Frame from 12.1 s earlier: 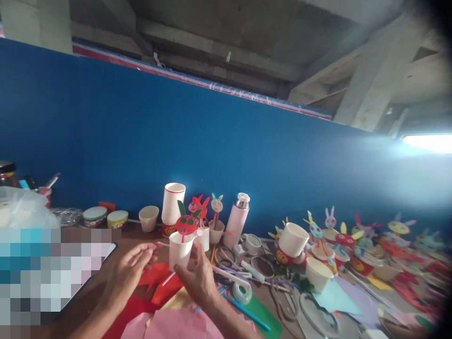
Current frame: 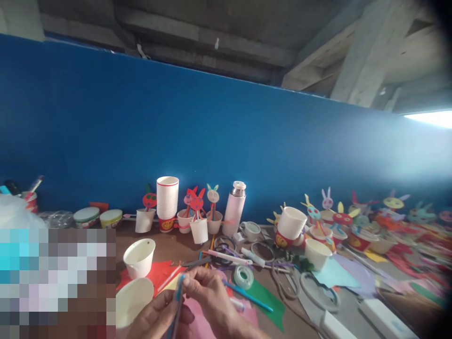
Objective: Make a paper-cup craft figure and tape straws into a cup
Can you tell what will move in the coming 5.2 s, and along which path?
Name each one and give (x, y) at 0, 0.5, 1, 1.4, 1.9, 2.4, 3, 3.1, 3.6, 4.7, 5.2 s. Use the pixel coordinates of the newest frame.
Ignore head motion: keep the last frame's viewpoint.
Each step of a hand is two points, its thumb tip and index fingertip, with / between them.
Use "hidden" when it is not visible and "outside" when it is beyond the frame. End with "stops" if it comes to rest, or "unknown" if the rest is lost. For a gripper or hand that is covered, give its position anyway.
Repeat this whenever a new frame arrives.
blue straw with clear tape: (177, 306) (184, 297) (186, 301) (184, 334) (183, 326) (182, 319) (184, 302) (186, 301) (184, 300) stops
black-handled scissors: (194, 265) (194, 265) (194, 265) (194, 265) (194, 265) (194, 265) (194, 265) (194, 265) (194, 265) (194, 265) (208, 269)
right hand: (187, 280)/(183, 289) (197, 263)/(187, 273) (195, 268)/(196, 278) (192, 274)/(192, 280) (191, 272)/(188, 280) (199, 260)/(193, 270) (195, 271)/(193, 274) (198, 272)/(194, 273) (193, 275)/(194, 281) (218, 261)/(214, 262) (218, 266)/(214, 249)

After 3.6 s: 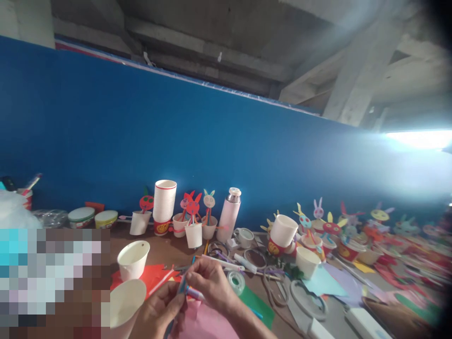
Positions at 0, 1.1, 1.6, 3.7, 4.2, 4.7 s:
blue straw with clear tape: (177, 299) (172, 297) (174, 298) (164, 287) (164, 289) (166, 293)
black-handled scissors: (195, 263) (195, 263) (202, 266) (153, 285) (155, 288) (164, 286)
left hand: (188, 290)/(185, 298) (183, 286)/(181, 297) (184, 287)/(184, 280) (165, 264)/(153, 252) (164, 267)/(155, 254) (172, 270)/(162, 255)
right hand: (187, 275)/(187, 282) (211, 265)/(208, 267) (211, 270)/(208, 254) (194, 304)/(176, 304) (178, 317)/(170, 307) (181, 309)/(174, 300)

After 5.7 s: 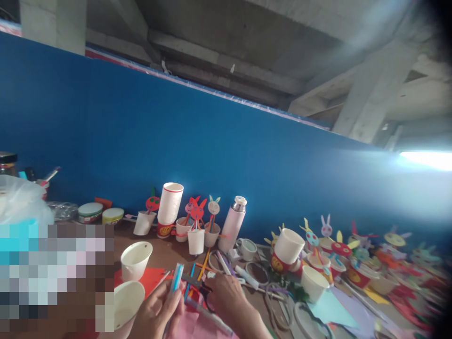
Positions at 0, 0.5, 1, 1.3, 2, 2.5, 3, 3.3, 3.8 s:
blue straw with clear tape: (172, 297) (183, 296) (180, 300) (181, 301) (181, 301) (180, 301) (183, 311) (184, 317) (171, 321)
right hand: (214, 293)/(208, 291) (202, 268)/(203, 283) (198, 276)/(198, 286) (196, 275)/(196, 286) (201, 277)/(200, 284) (204, 279)/(200, 287) (204, 280)/(201, 287) (216, 265)/(212, 269) (209, 318)/(186, 333)

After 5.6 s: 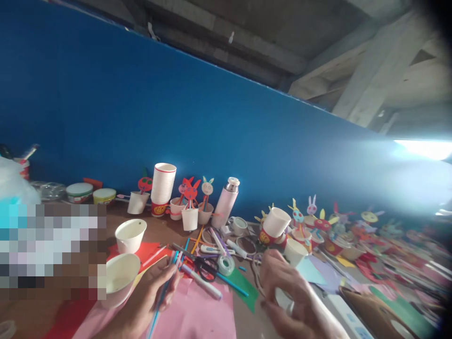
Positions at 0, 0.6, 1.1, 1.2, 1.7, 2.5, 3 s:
blue straw with clear tape: (162, 295) (166, 276) (170, 274) (174, 271) (173, 269) (168, 270) (165, 267)
left hand: (179, 263)/(174, 278) (179, 258)/(179, 266) (183, 254)/(184, 268) (184, 253)/(184, 265) (187, 247)/(188, 254) (178, 253)/(180, 259) (175, 257)/(177, 255)

